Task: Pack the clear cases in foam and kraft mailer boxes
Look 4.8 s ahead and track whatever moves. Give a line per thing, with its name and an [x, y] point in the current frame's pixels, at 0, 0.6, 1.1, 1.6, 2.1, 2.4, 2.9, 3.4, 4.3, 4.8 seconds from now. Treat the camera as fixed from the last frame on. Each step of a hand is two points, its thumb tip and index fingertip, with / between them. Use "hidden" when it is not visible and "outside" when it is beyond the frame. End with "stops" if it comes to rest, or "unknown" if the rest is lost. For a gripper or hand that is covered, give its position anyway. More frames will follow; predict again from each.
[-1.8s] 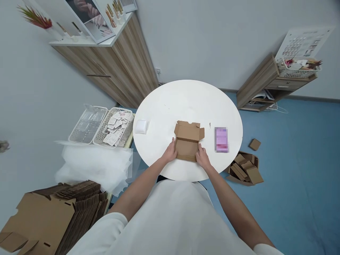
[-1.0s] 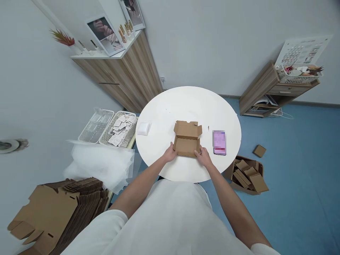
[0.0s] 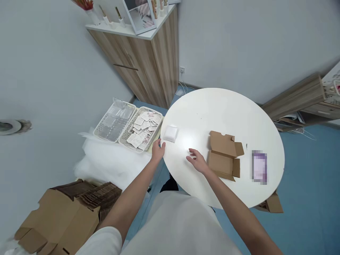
white foam-wrapped case: [171, 133] [173, 136] [182, 148] [220, 164] [224, 162] [221, 162] stops
left hand: [165, 143]/[162, 139] [170, 138]/[169, 133] [176, 150]/[171, 143] [215, 166]/[211, 157] [219, 170]/[221, 160] [222, 174]/[219, 160] [222, 175]/[218, 161] [212, 152]/[205, 144] [211, 144]/[211, 143] [214, 156]/[212, 152]
right hand: [189, 156]/[190, 149] [175, 139]/[179, 135] [188, 153]/[190, 148] [227, 173]/[229, 166] [229, 170]/[229, 164] [227, 170]/[226, 162] [227, 171]/[225, 162] [238, 167]/[241, 160] [235, 163]/[237, 150] [233, 161]/[234, 159]

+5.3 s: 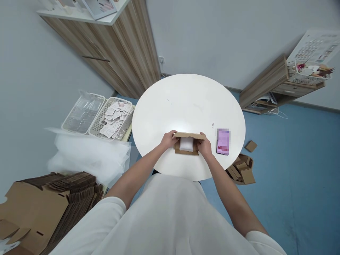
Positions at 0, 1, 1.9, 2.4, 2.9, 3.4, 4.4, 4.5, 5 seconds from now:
kraft mailer box: [188, 142] [186, 149] [171, 157] [165, 161] [167, 154] [166, 153] [167, 152] stops
white foam-wrapped case: [186, 144] hidden hidden hidden [172, 147] stops
left hand: [178, 140]/[179, 134] [176, 146]/[173, 139] [163, 170]/[163, 148] [159, 156]/[161, 149] [162, 150]/[161, 139] stops
right hand: [200, 143]/[200, 133] [199, 149]/[199, 142] [178, 170]/[190, 153] [182, 163]/[184, 154] [181, 152]/[185, 149] [182, 152]/[186, 144] [185, 150]/[184, 146] [185, 149]/[184, 146] [186, 147]/[185, 145]

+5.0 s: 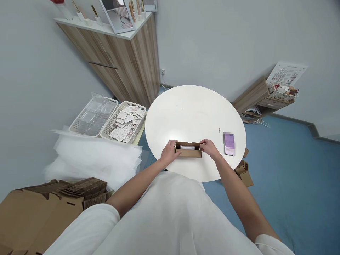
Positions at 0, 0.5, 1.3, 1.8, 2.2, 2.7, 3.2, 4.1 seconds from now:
left hand: [181, 152]/[178, 142] [181, 152]/[180, 145] [182, 153]/[181, 147] [184, 150]/[183, 144] [183, 156]/[184, 145] [183, 156]/[183, 146] [182, 157]/[182, 148] [181, 154]/[179, 149]
right hand: [202, 147]/[201, 145] [202, 153]/[202, 149] [203, 157]/[202, 152] [204, 158]/[203, 152] [206, 157]/[205, 150] [206, 156]/[204, 149] [206, 157]/[203, 149] [204, 157]/[203, 152]

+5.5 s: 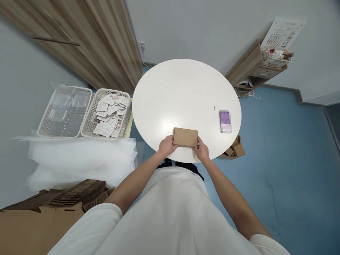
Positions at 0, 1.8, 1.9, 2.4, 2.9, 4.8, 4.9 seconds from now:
kraft mailer box: [185, 137] hidden [245, 128] stops
right hand: [195, 148]/[197, 137] [277, 160]/[281, 159] [270, 161]/[271, 159] [253, 145]/[248, 142] [187, 139]/[185, 138] [121, 125]/[119, 122] [120, 125]/[117, 122]

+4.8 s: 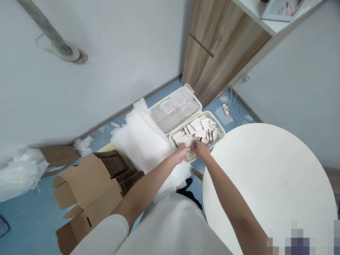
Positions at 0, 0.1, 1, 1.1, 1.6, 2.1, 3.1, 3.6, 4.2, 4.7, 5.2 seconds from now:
press-on nail card: [191, 147] [190, 146] [207, 162] [218, 175] outside outside [262, 238] [228, 188] [217, 175] stops
right hand: [195, 149]/[194, 143] [194, 148]/[193, 142] [216, 157]/[213, 154] [227, 172]/[223, 166] outside outside [258, 251]/[269, 233] [227, 201]/[232, 189] [217, 187]/[219, 177] [217, 184]/[221, 177] [217, 186]/[221, 179]

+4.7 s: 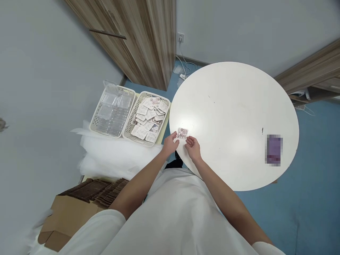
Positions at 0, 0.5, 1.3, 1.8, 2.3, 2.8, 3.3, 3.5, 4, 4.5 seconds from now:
clear plastic case: hidden hidden hidden hidden hidden hidden [93, 112] [93, 112] [96, 113] [97, 129]
left hand: [179, 141]/[177, 132] [178, 142]/[178, 133] [179, 148]/[175, 138] [175, 173]/[173, 164] [136, 195]/[135, 183] [116, 190]/[116, 174] [106, 129]/[99, 122] [105, 122]/[98, 115] [101, 121]/[98, 115] [100, 134]/[102, 131]
right hand: [186, 145]/[189, 137] [187, 146]/[190, 138] [192, 154]/[194, 144] [207, 171]/[206, 161] [156, 181]/[156, 171] [133, 161]/[136, 153] [118, 122]/[114, 117] [113, 122]/[110, 114] [112, 121]/[113, 112] [111, 127]/[113, 119]

